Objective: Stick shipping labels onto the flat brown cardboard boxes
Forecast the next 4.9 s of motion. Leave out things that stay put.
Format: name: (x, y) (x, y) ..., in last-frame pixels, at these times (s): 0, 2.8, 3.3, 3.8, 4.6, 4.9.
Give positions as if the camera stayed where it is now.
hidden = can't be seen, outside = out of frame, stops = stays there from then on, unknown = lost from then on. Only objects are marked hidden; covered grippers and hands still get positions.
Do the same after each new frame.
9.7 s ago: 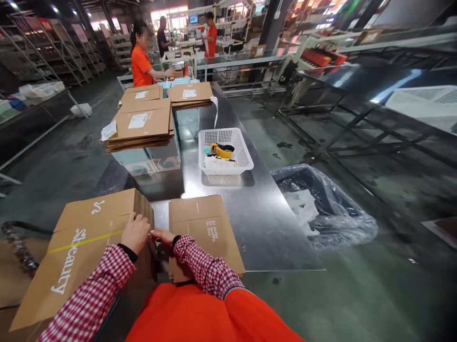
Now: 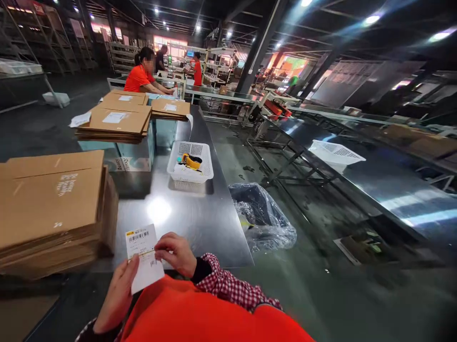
stack of white shipping labels: (144, 256) hidden (167, 252) (161, 252) (164, 246) (165, 246)

